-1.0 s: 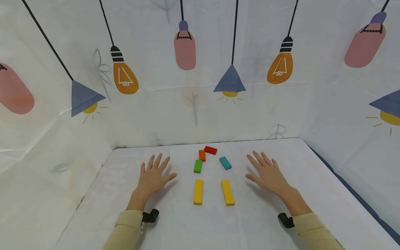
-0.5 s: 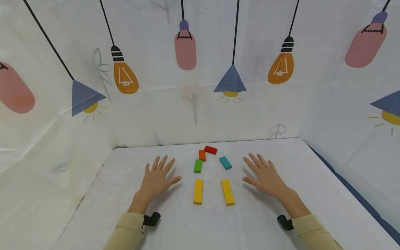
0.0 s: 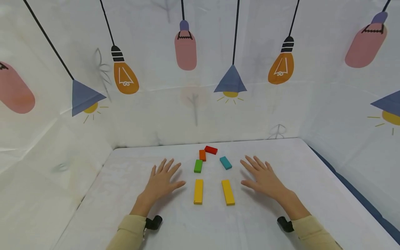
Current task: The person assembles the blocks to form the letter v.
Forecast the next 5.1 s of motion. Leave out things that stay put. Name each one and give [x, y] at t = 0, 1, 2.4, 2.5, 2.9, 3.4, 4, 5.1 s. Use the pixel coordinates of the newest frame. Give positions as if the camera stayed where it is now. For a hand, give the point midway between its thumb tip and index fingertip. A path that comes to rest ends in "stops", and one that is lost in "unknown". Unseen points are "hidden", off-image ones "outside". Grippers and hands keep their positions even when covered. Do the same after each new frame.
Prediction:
long yellow block: [199, 192] [199, 192] [198, 192] [198, 192] [199, 192] [201, 192] [204, 192] [208, 195]
left hand: [182, 175] [193, 183] [200, 199] [199, 199] [198, 200] [201, 201] [203, 199] [211, 201]
right hand: [243, 174] [233, 184] [226, 197] stops

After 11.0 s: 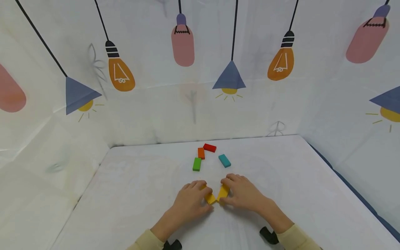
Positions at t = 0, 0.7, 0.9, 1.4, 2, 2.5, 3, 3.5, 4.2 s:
left hand: [213, 203] [218, 206] [220, 208] [221, 211] [221, 212] [221, 213] [217, 210] stops
right hand: [222, 195] [226, 180] [226, 177] [226, 173] [225, 165] stops

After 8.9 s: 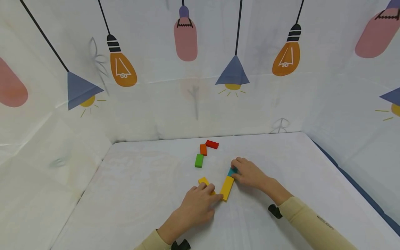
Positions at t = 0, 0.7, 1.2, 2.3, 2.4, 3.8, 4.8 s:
right hand: [233, 175] [234, 175] [233, 173] [223, 152] [221, 151] [217, 149] [218, 149]

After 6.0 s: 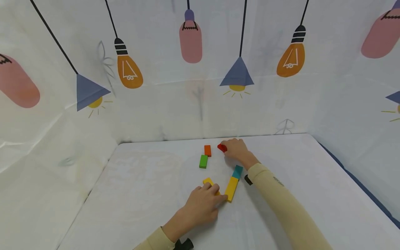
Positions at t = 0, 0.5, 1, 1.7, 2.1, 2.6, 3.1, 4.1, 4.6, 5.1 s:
red block: [223, 148] [223, 148] [223, 149] [224, 150] [227, 150] [230, 149] [232, 150] [237, 155] [240, 157] [240, 158]
right hand: [225, 149] [225, 150] [225, 152] [225, 152] [228, 152] [231, 151] [233, 152] [237, 158] [240, 160] [242, 161]

